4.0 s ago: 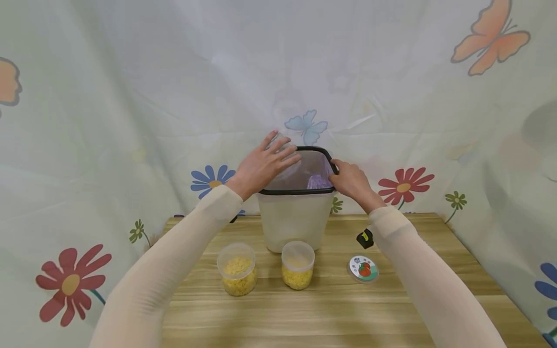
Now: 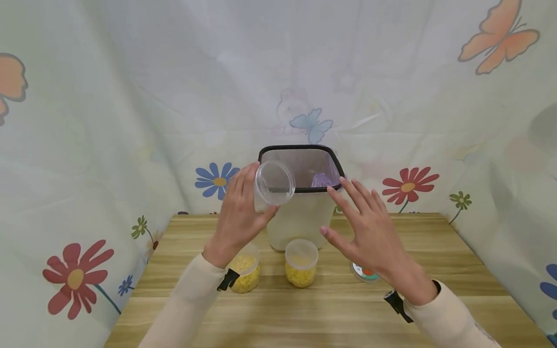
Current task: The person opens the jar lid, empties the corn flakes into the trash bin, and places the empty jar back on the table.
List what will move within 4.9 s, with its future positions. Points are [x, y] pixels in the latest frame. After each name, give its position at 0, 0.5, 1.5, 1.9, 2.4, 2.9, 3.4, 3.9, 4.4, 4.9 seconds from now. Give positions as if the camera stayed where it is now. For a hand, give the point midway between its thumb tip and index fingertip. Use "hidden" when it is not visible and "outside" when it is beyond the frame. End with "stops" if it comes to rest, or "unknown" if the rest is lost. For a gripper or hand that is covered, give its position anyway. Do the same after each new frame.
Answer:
empty clear plastic jar: [272, 186] [272, 202] [293, 222] [300, 226] [311, 235] [324, 240] [336, 245] [344, 249] [351, 255] [353, 263]
left hand: [275, 185] [274, 199] [296, 218] [302, 223] [313, 230] [326, 236] [336, 240] [345, 245] [352, 251] [352, 258]
right hand: [329, 208] [328, 222] [339, 235] [344, 238] [353, 243] [360, 246] [371, 250] [379, 253] stops

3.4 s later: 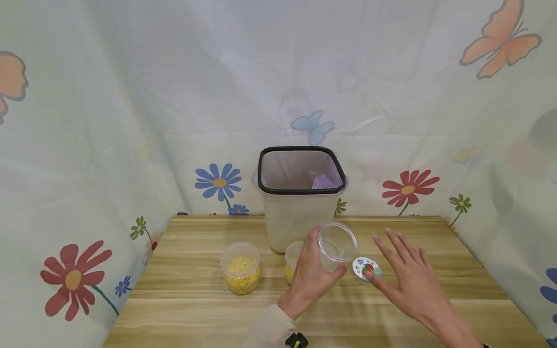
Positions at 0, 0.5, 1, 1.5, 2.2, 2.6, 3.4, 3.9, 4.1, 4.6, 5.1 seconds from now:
empty clear plastic jar: [336, 247] [344, 251] [351, 257] [352, 265] stops
left hand: [337, 243] [345, 248] [352, 253] [352, 261] [351, 264] [351, 265] [349, 266] [352, 262] [355, 260] [356, 254] [348, 252]
right hand: [371, 253] [379, 256] [383, 257] [382, 258] [383, 261] [383, 263] [382, 265] [381, 264] [382, 264] [381, 260] [371, 254]

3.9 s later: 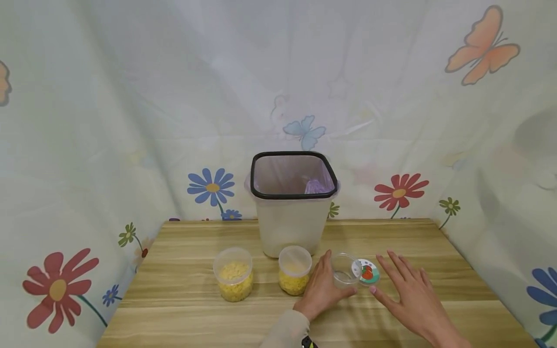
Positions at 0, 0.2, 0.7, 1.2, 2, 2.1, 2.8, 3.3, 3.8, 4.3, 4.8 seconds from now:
left hand: [345, 266] [348, 263] [349, 257] [341, 255] [324, 256] [322, 257] [303, 258] [301, 258] stops
right hand: [374, 267] [374, 267] [373, 263] [364, 257] [347, 254] [345, 254] [327, 252] unknown

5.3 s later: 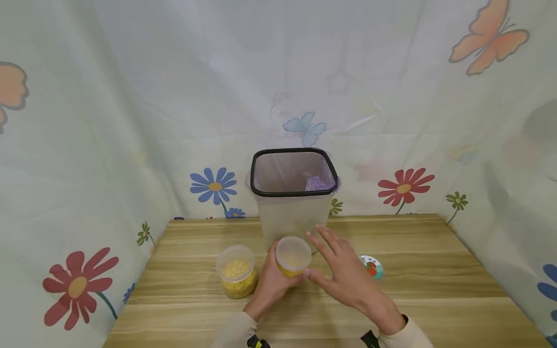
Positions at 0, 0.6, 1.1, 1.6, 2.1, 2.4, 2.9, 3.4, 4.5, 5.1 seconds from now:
right hand: [310, 250] [302, 247] [296, 248] [292, 245] [291, 250] [292, 253] [294, 254] [295, 255] [296, 263] [296, 269]

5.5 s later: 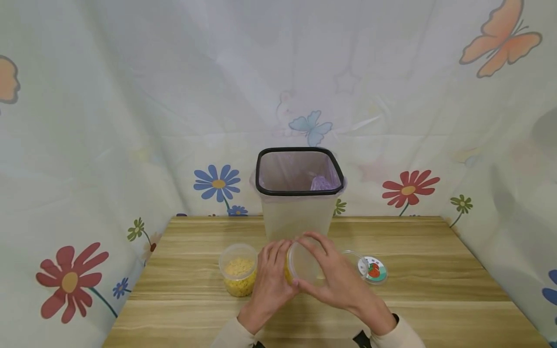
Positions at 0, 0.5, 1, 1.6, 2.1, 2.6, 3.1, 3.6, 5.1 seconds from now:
right hand: [299, 257] [302, 249] [302, 255] [301, 266] [303, 273] [299, 260] [302, 251] [301, 256] [303, 246]

